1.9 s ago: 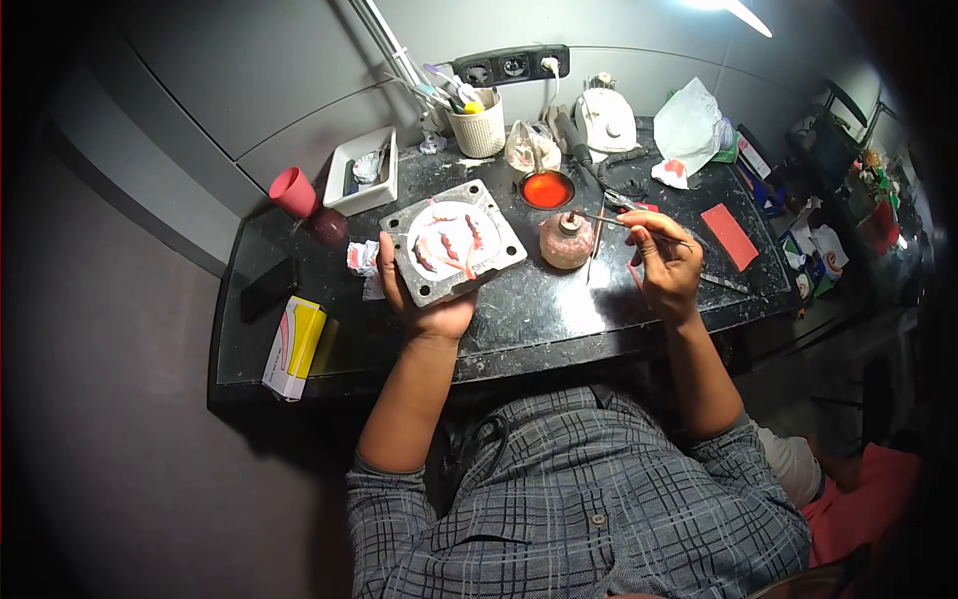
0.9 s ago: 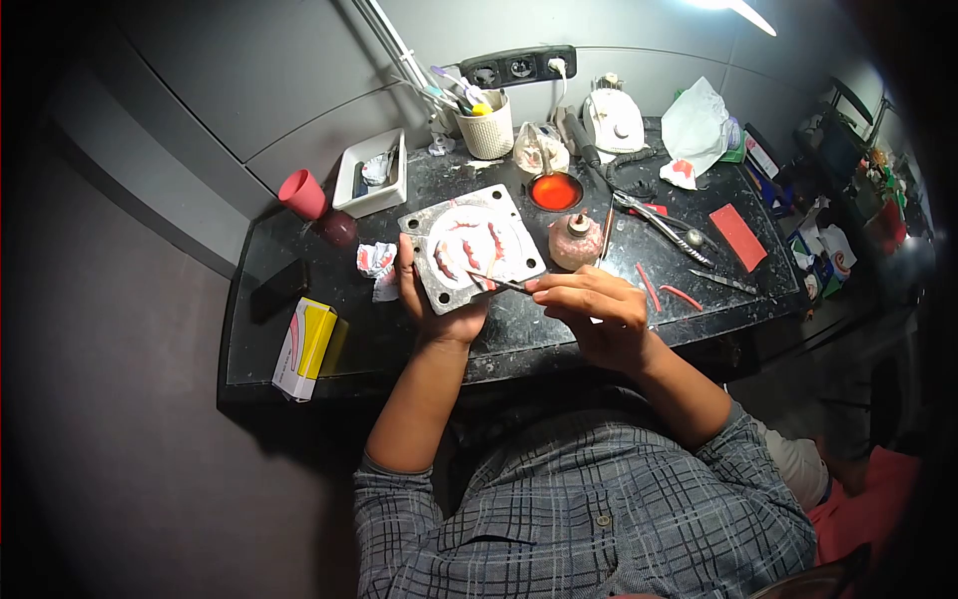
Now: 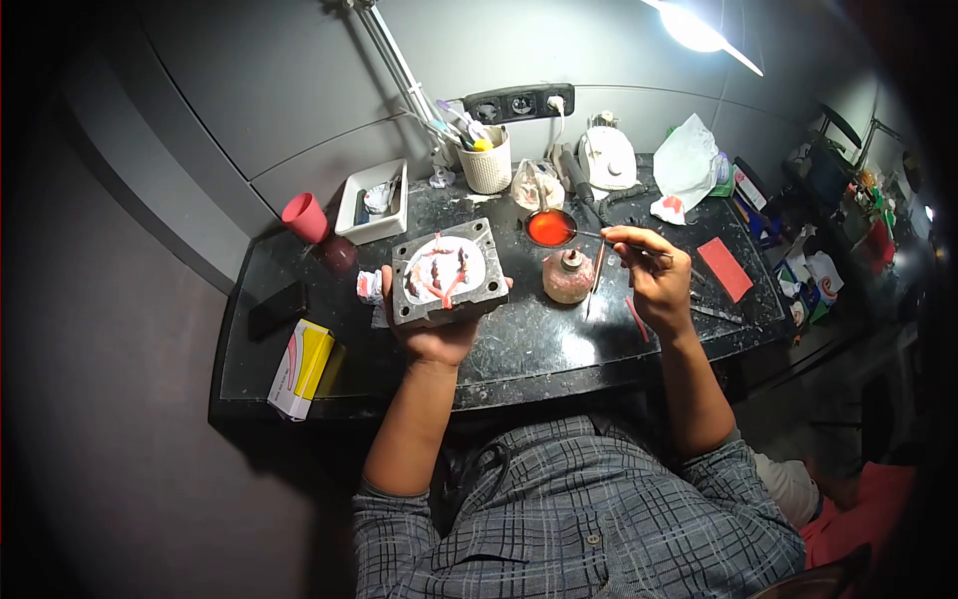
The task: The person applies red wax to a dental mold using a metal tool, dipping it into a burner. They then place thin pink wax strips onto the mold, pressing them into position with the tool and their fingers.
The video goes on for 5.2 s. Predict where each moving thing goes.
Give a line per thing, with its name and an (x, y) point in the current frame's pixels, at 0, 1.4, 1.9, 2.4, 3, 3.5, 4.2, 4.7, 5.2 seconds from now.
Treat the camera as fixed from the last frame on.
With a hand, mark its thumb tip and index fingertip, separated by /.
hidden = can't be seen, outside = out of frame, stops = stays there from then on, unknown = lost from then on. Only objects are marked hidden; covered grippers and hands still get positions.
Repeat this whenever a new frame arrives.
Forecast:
square metal dental flask with plaster mold: (448, 273) (475, 289) (476, 289) (476, 288) (471, 289) (468, 282) (465, 283) (455, 281) (452, 282)
thin metal wax carver: (617, 241) (522, 314) (521, 316) (541, 318) (606, 290) (510, 327) (510, 336) (608, 328) (613, 329)
left hand: (379, 265)/(442, 227) (388, 263)/(467, 237) unknown
right hand: (619, 243)/(611, 231) (522, 326)/(518, 312) (523, 328)/(520, 312) (541, 325)/(539, 311) (591, 288)/(587, 272) (514, 342)/(509, 316) (516, 349)/(511, 329) (608, 293)/(628, 318) (814, 538)/(792, 537)

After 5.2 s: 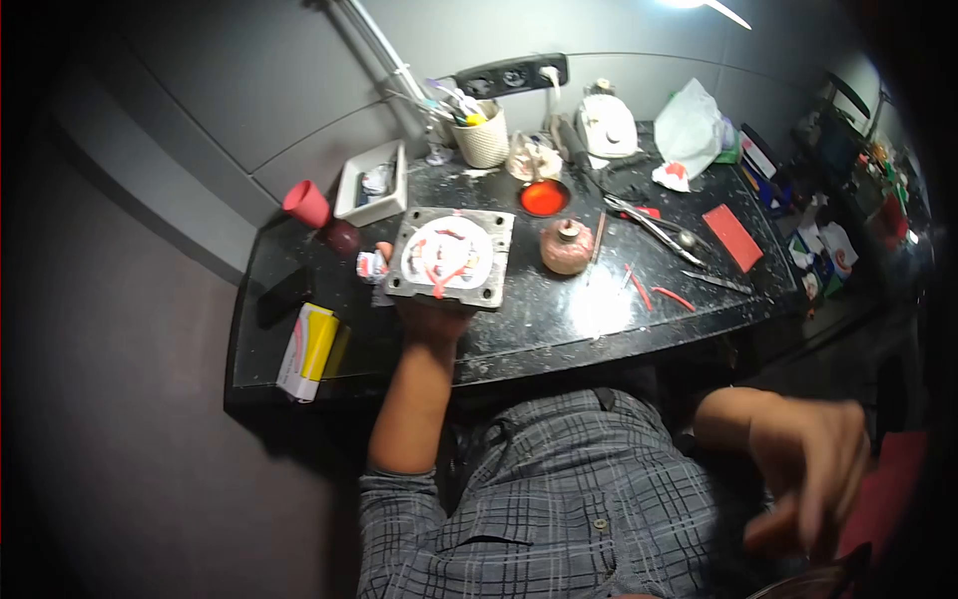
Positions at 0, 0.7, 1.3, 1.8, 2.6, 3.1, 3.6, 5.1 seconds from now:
square metal dental flask with plaster mold: (449, 258) (446, 257) (444, 256) (444, 254) (443, 252) (447, 251) (444, 250) (544, 330)
flat metal wax knife: (718, 282) (718, 282) (718, 282) (718, 282) (718, 282) (718, 282) (718, 282) (672, 302)
right hand: (812, 539)/(790, 533) (805, 578)/(789, 573) (792, 573)/(789, 567) (800, 571)/(794, 567) (844, 527)/(799, 501) (822, 486)/(789, 412) (734, 321)/(744, 295) (687, 304)/(676, 287)

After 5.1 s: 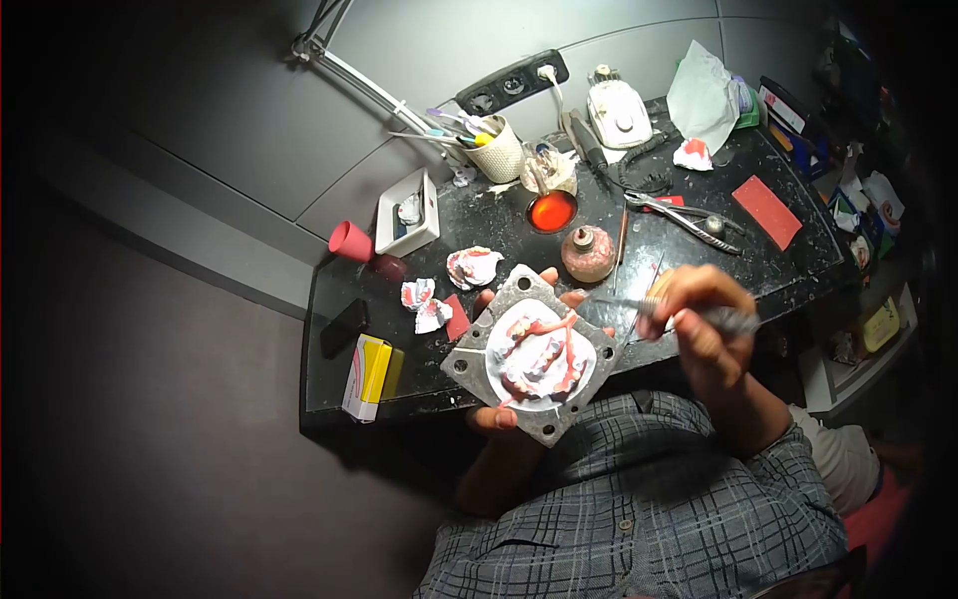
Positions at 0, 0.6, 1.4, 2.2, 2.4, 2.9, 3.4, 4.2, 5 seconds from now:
square metal dental flask with plaster mold: (534, 356) (527, 368) (538, 389) (540, 387) (541, 381) (539, 363) (545, 378) (548, 386) (534, 383)
flat metal wax knife: (674, 311) (647, 353) (660, 371) (664, 370) (651, 372) (657, 289) (651, 293) (653, 292) (668, 349)
left hand: (508, 421)/(481, 279) (460, 429)/(501, 292) (502, 466)/(501, 318) (491, 460)/(512, 306) (492, 446)/(517, 302) (458, 325)/(582, 294) (474, 315)/(615, 314) (477, 327)/(605, 315) (474, 313)/(595, 330)
right hand: (675, 320)/(662, 303) (615, 356)/(611, 322) (626, 394)/(603, 349) (632, 395)/(605, 356) (619, 382)/(604, 352) (644, 301)/(628, 289) (639, 290)/(628, 306) (646, 291)/(633, 289) (621, 371)/(623, 348)

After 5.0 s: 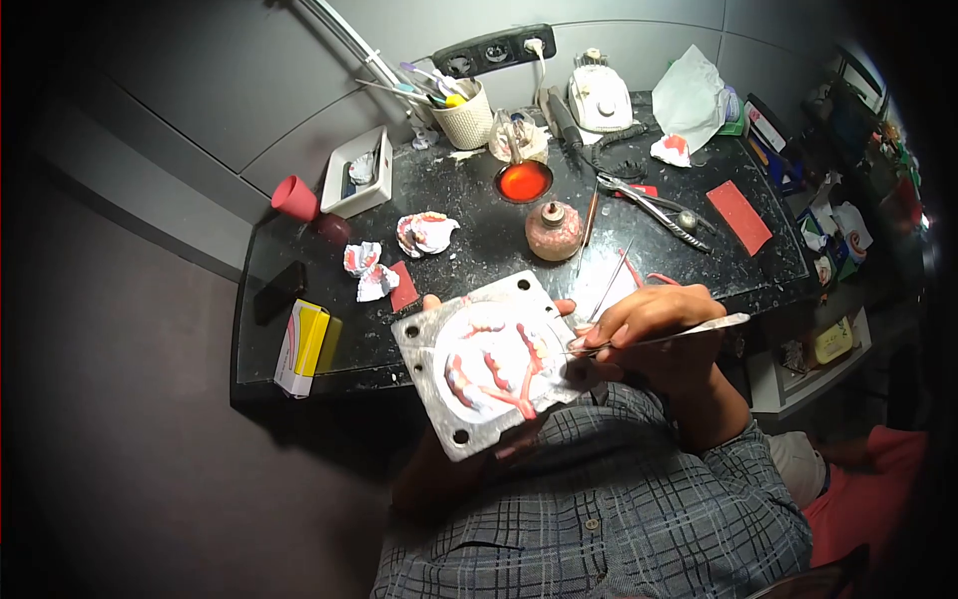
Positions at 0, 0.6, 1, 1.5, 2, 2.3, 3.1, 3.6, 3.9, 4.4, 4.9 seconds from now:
square metal dental flask with plaster mold: (493, 364) hidden hidden hidden hidden hidden (482, 376) (484, 367) (490, 364) (487, 359) (479, 382)
flat metal wax knife: (656, 338) (634, 367) (631, 364) (629, 361) (631, 367) (632, 377) (638, 388) (626, 361) (627, 344) (643, 350) (695, 291)
right hand: (604, 358)/(609, 333) (578, 386)/(579, 369) (582, 376)/(576, 361) (583, 362)/(573, 353) (588, 368)/(578, 364) (583, 384)/(579, 369) (582, 396)/(584, 383) (579, 364)/(573, 352) (582, 347)/(575, 336) (569, 345)/(556, 322) (640, 273)/(625, 245)

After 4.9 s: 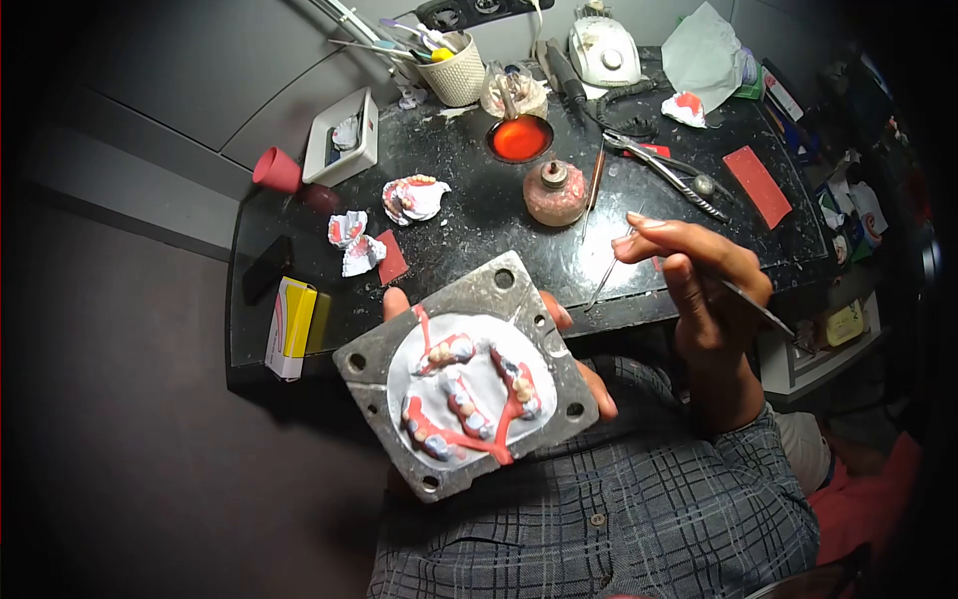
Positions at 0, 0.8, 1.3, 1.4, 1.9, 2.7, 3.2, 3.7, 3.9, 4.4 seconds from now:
square metal dental flask with plaster mold: (469, 379) (461, 301) (468, 283) (468, 282) (459, 280) (469, 283) stops
flat metal wax knife: (726, 282) (805, 238) (818, 226) (824, 226) (816, 216) (803, 195) (786, 183) (779, 182) (786, 185) (787, 183)
black smartphone: (268, 270) (268, 270) (268, 270) (268, 270) (268, 270) (269, 265) (269, 264) (274, 256) (274, 254) (274, 227)
left hand: (385, 271)/(567, 291) (399, 310)/(438, 235) (425, 288)/(439, 232) (427, 285)/(440, 231) (415, 273)/(426, 226) (293, 231)/(287, 241) (270, 290)/(253, 250) (275, 281)/(262, 254) (276, 278)/(261, 253) (272, 253)/(247, 217)
right hand: (660, 255)/(642, 219) (775, 206)/(744, 167) (782, 189)/(757, 158) (788, 187)/(764, 156) (784, 183)/(762, 154) (769, 165)/(749, 142) (754, 156)/(734, 137) (745, 156)/(725, 140) (747, 156)/(728, 139) (756, 156)/(737, 142)

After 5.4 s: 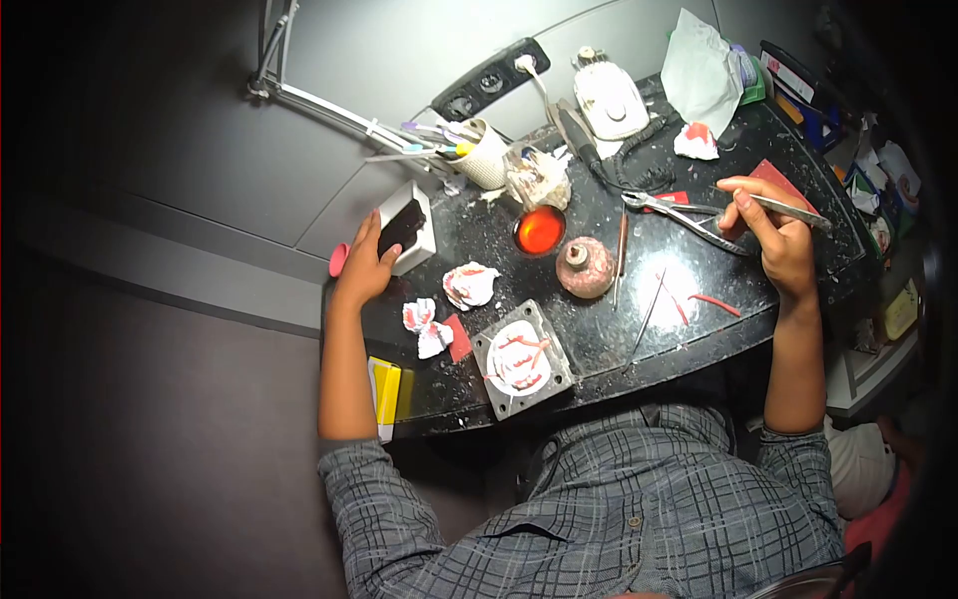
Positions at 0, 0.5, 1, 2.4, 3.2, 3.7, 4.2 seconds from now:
flat metal wax knife: (778, 207) (777, 214) (771, 247) (708, 259) (714, 274) stops
curved pink wax strip: (716, 302) (716, 302) (716, 302) (704, 301) (641, 354) (641, 361) (647, 362)
left hand: (398, 246)/(378, 210) (531, 404)/(497, 324) (528, 404)/(499, 324) (480, 386)/(458, 356) (617, 356)/(619, 351) (629, 364)/(636, 360) (636, 364)/(637, 360)
right hand: (739, 191)/(722, 184) (737, 201)/(718, 195) (729, 243)/(702, 240) (711, 305)/(725, 293) (654, 366)/(658, 352) (653, 364)/(645, 359) (666, 355)/(658, 355)

